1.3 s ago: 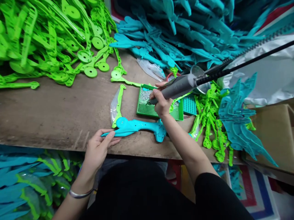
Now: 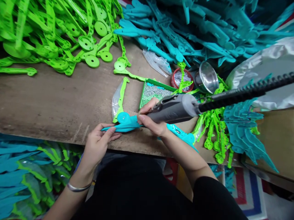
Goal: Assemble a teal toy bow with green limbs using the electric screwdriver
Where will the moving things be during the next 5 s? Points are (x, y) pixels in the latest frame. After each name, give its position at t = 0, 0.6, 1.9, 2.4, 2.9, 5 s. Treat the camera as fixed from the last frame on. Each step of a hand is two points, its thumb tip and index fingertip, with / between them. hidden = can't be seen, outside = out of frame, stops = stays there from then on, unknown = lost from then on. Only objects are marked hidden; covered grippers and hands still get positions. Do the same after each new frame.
grey electric screwdriver: hidden (189, 88) (180, 112) (233, 111) (219, 103) (279, 151)
teal toy bow with green limbs: (157, 130) (162, 128) (161, 130) (160, 128) (165, 129) (164, 129)
left hand: (116, 127)/(114, 126) (117, 127)/(113, 125) (116, 127)/(113, 126) (113, 126)/(107, 126) (143, 134)/(142, 128) (186, 146)/(194, 136)

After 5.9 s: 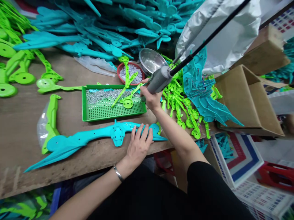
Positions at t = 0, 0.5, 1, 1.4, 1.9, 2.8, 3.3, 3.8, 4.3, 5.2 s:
grey electric screwdriver: (157, 82) (195, 118) (178, 112) (174, 84) (164, 82) (156, 79) (179, 83) (183, 101) (187, 118) (200, 123)
small teal cover piece: hidden hidden hidden hidden hidden (130, 123) (137, 127) (139, 128) (140, 128) hidden
left hand: (151, 140)/(152, 130) (148, 139)/(153, 131) (149, 139)/(154, 131) (127, 117)/(131, 115) (110, 90)/(110, 91) (127, 123)/(130, 122) (137, 126)/(138, 126) (137, 128)/(136, 130) (137, 130)/(135, 131) (146, 133)/(146, 132)
right hand: (140, 83)/(141, 83) (165, 118)/(169, 113) (152, 124)/(154, 119) (150, 89)/(153, 85) (141, 84)/(146, 81) (137, 83)/(140, 82) (150, 89)/(152, 85) unknown

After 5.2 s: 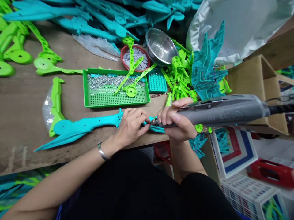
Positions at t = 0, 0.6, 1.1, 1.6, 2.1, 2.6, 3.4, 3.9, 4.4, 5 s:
grey electric screwdriver: (214, 113) (209, 118) (186, 111) (171, 106) (169, 67) (165, 63) (171, 68) (176, 71) (164, 64) (171, 99)
left hand: (149, 123)/(149, 122) (147, 122)/(145, 123) (141, 125)/(143, 118) (138, 122)/(142, 118) (147, 133)/(150, 123) (143, 133)/(150, 123) stops
right hand: (175, 114)/(177, 106) (166, 120)/(170, 110) unknown

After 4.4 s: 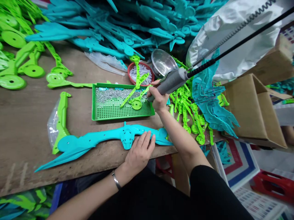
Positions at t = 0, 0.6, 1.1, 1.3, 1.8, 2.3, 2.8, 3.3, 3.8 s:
grey electric screwdriver: (170, 83) (181, 119) (171, 110) (181, 91) (171, 84) (169, 115) (143, 118) (154, 90) (150, 87)
left hand: (148, 145)/(155, 136) (149, 146)/(154, 137) (149, 146)/(154, 136) (148, 145)/(155, 137) (148, 145)/(154, 136) (149, 147)/(154, 139) (149, 148)/(153, 143) (148, 146)/(155, 137) (149, 146)/(156, 137)
right hand: (150, 85)/(151, 86) (151, 125)/(154, 116) (144, 123)/(145, 115) (157, 91)/(161, 87) (150, 85)/(153, 84) (136, 123)/(140, 113) (111, 132)/(118, 130) (129, 92)/(133, 93) (125, 90)/(128, 89)

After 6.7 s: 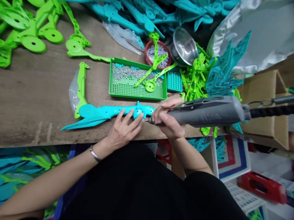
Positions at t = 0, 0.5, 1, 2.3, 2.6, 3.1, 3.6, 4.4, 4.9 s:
grey electric screwdriver: (202, 113) (185, 113) (170, 112) (202, 65) stops
teal toy bow with green limbs: (138, 113) (138, 114) (138, 113) (128, 113) (127, 115) (125, 117) (124, 121) (134, 120) (132, 121)
left hand: (136, 126)/(145, 123) (141, 126)/(142, 110) (138, 123)/(141, 111) (176, 125)/(174, 127) (176, 127)/(174, 130) (96, 132)/(100, 131) (72, 126)/(87, 124) (83, 127)/(94, 124) (100, 143)/(104, 152)

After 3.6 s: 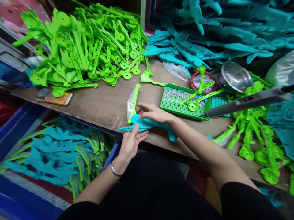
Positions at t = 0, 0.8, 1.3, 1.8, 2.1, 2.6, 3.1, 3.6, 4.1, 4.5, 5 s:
teal toy bow with green limbs: (169, 130) (175, 131) (177, 131) (178, 131) (175, 129) (176, 129) (176, 128) (176, 130) stops
small white plastic tab: hidden hidden hidden hidden (194, 84) (202, 131) (211, 115) (202, 134) hidden hidden hidden
left hand: (140, 123)/(143, 125) (139, 126)/(144, 126) (152, 140)/(152, 148) (174, 135)/(176, 122) (184, 143)/(183, 123) (182, 137)/(188, 120) (182, 138)/(186, 121) stops
right hand: (139, 117)/(133, 108) (177, 86)/(172, 85) (200, 77)/(199, 78) (202, 74)/(200, 74) (197, 86)/(193, 84) (206, 128)/(204, 126) (211, 113)/(210, 114) (203, 134)/(201, 133) (197, 133)/(195, 134) (194, 133)/(192, 134) (197, 133)/(194, 134)

